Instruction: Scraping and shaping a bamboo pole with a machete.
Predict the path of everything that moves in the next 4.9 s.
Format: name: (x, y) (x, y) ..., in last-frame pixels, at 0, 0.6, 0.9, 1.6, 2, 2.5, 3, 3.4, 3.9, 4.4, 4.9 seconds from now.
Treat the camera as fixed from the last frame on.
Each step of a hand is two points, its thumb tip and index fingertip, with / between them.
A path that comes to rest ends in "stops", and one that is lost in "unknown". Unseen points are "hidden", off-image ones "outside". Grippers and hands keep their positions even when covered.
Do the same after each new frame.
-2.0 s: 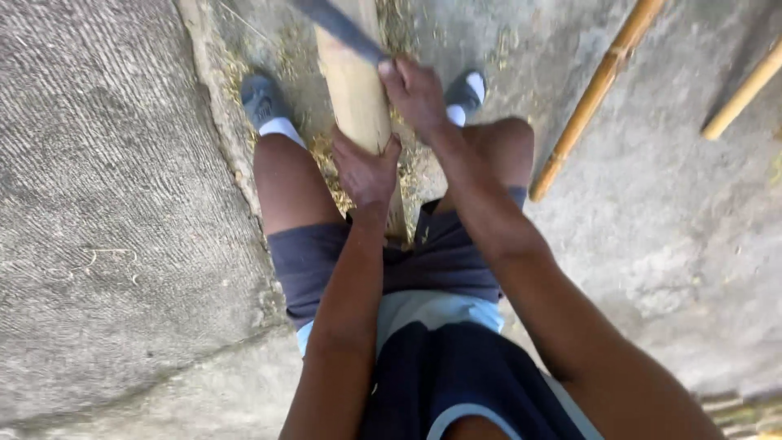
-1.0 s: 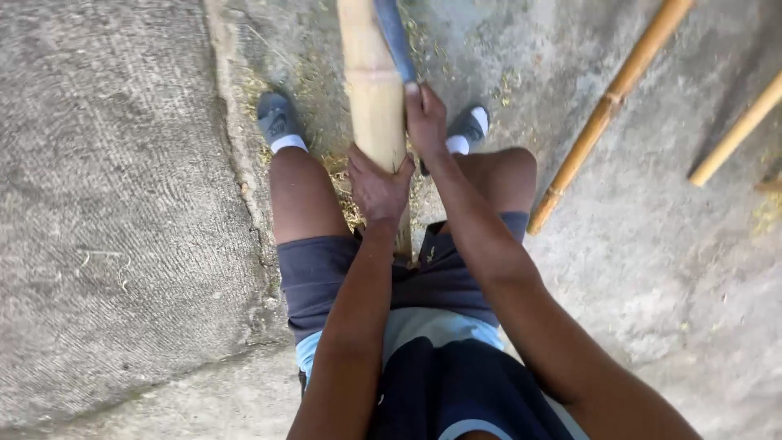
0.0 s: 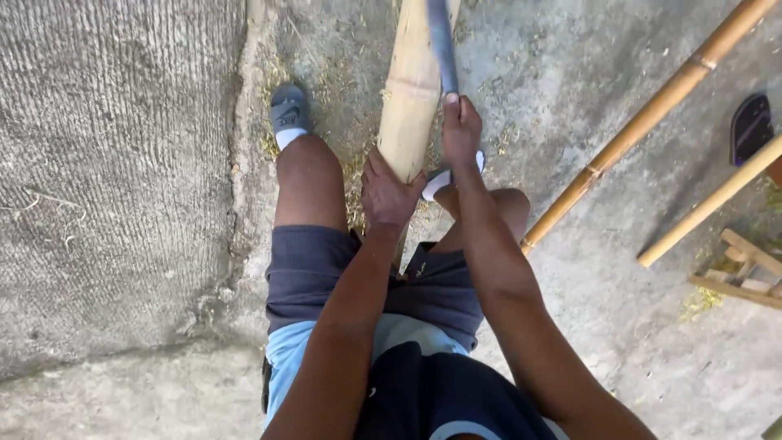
thick pale bamboo pole: (411, 98) (413, 90) (415, 91) (407, 153) (405, 155) (411, 140) (436, 145) (415, 149) (410, 150) (404, 147) (399, 157)
machete: (444, 51) (394, 55) (392, 44) (447, 84) (442, 93) hidden hidden hidden (456, 105) (440, 97) (435, 102)
left hand: (425, 173)/(372, 144) (424, 174)/(371, 145) (424, 174)/(372, 146) (387, 208)/(387, 201) (371, 217)/(368, 220) (373, 233)/(359, 252) (413, 266)/(381, 262) (395, 249)/(375, 243) (396, 287)/(366, 253) (394, 322)/(368, 301) (374, 344)/(372, 323)
right hand: (450, 96)/(445, 113) (441, 86)/(450, 100) (434, 81)/(441, 92) (402, 111)/(452, 99) (392, 130)/(439, 121) (439, 136)/(415, 131) (436, 145)/(411, 145) (433, 159)/(412, 160) (424, 159)/(425, 152) (404, 152)/(415, 142) (402, 156)/(414, 146)

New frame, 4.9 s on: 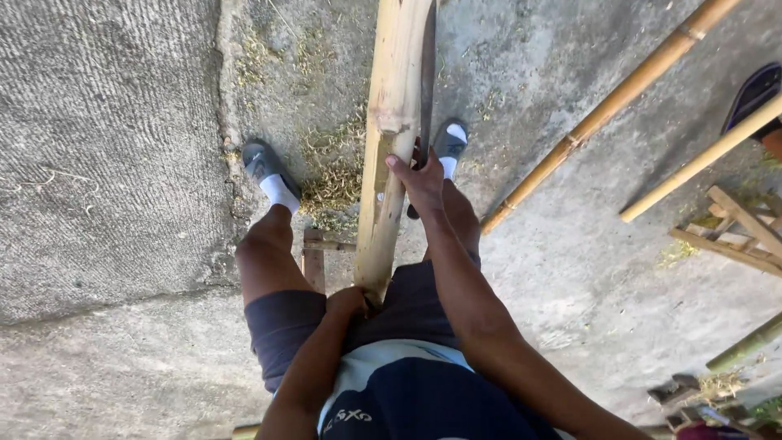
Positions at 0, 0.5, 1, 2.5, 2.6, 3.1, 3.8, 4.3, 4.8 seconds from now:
thick pale bamboo pole: (391, 141) (399, 157) (393, 178) (406, 114) (408, 111) (420, 57) (403, 49) outside outside
machete: (428, 92) (445, 95) (440, 116) (436, 76) (434, 80) (444, 58) (424, 43) (417, 39) (426, 44)
left hand: (369, 316)/(367, 294) (382, 293)/(372, 293) (385, 243)/(366, 207) (409, 204)/(382, 182) (408, 206)/(384, 183) (410, 191)/(383, 167) (416, 133)/(369, 106) (417, 119)/(366, 94) (421, 119)/(365, 88)
right hand: (391, 155)/(404, 138) (408, 132)/(419, 120) (410, 126)/(418, 112) (395, 144)/(424, 125) (395, 143)/(417, 124) (401, 134)/(413, 118) (427, 110)/(443, 97) (415, 111)/(429, 90) (431, 121)/(437, 114)

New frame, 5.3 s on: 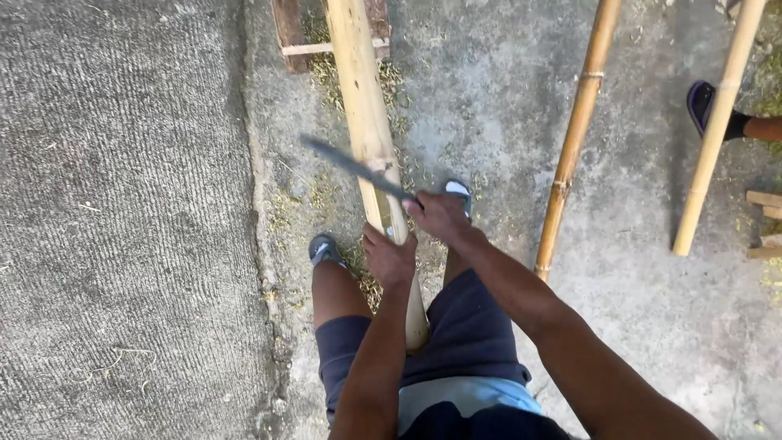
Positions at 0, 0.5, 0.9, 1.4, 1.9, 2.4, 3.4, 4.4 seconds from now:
thick pale bamboo pole: (375, 159) (386, 190) (388, 208) (386, 211) (383, 211) (380, 207) (381, 215) (384, 220)
machete: (364, 172) (367, 190) (362, 191) (379, 189) (366, 202) (386, 147) (385, 162) (364, 168)
left hand: (414, 234)/(362, 224) (420, 241)/(367, 232) (418, 242)/(368, 232) (418, 245)/(368, 235) (415, 248)/(365, 238) (414, 264)/(363, 259) (416, 268)/(366, 262) (419, 271)/(368, 266)
right hand: (406, 208)/(421, 206) (410, 218)/(425, 216) (406, 214)/(424, 217) (419, 218)/(434, 220) (418, 230)/(427, 217) (408, 165)/(410, 176) (419, 170)/(418, 174) (422, 171)/(425, 179)

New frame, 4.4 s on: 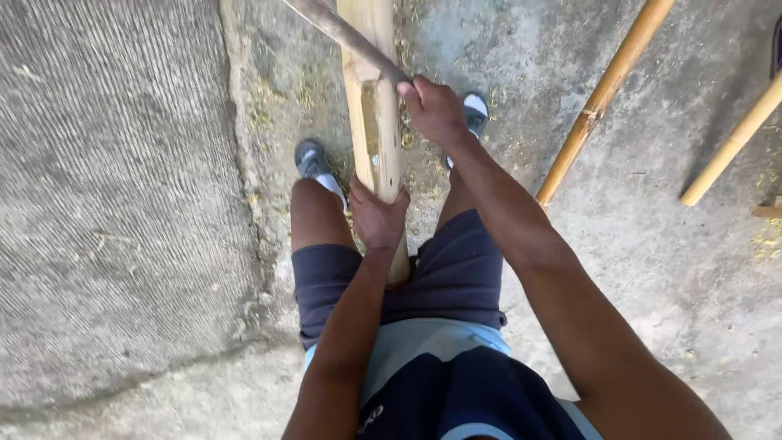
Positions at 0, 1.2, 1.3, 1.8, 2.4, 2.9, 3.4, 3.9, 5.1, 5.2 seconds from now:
machete: (357, 44) (446, 29) (349, 44) (478, 26) (482, 20) (337, 51) (466, 14) (370, 40) (364, 59) (426, 15)
right hand: (431, 63)/(432, 75) (441, 61)/(436, 79) (410, 82)/(414, 92) (447, 62)/(443, 75) (450, 51)/(449, 55) (429, 62)/(431, 71) (441, 38)/(442, 50) (430, 56)/(429, 57) (433, 66)/(433, 66) (437, 60)/(436, 58)

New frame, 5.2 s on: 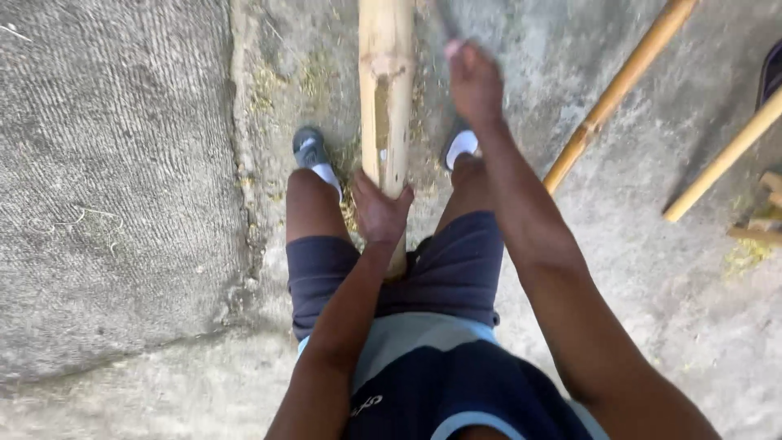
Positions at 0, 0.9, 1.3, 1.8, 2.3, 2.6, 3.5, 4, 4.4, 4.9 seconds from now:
thick pale bamboo pole: (386, 116) (383, 125) (384, 121) (383, 116) (377, 121) (377, 122) (369, 115) (375, 117) (370, 114) (382, 120)
machete: (444, 22) (359, 50) (411, 34) (436, 24) (376, 32) (348, 38) (326, 45) (337, 48) (324, 40) (428, 7)
right hand: (450, 67)/(449, 65) (450, 74)/(450, 79) (437, 81)/(444, 93) (437, 61)/(438, 78) (409, 72)/(421, 86) (405, 81)/(414, 96) (398, 86)/(400, 103) (401, 77)/(409, 94) (395, 66)/(405, 82) (434, 52)/(438, 72)

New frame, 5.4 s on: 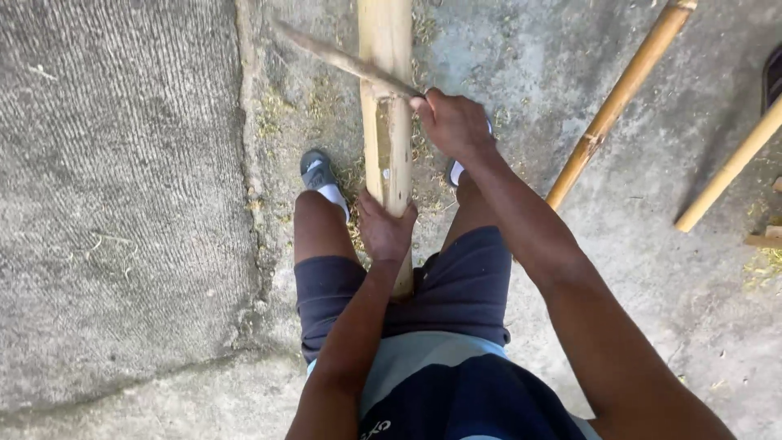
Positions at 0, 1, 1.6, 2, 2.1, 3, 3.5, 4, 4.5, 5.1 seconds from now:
machete: (357, 67) (363, 75) (355, 67) (340, 69) (376, 31) (342, 114) (347, 118) (362, 184) (364, 151) (363, 129)
right hand: (433, 82)/(441, 89) (428, 104)/(440, 114) (425, 82)/(432, 96) (404, 87)/(418, 92) (408, 74)/(423, 83) (406, 126)/(419, 132) (408, 138)/(427, 141) (429, 160)/(437, 154) (439, 127)/(449, 126) (431, 138)/(437, 137)

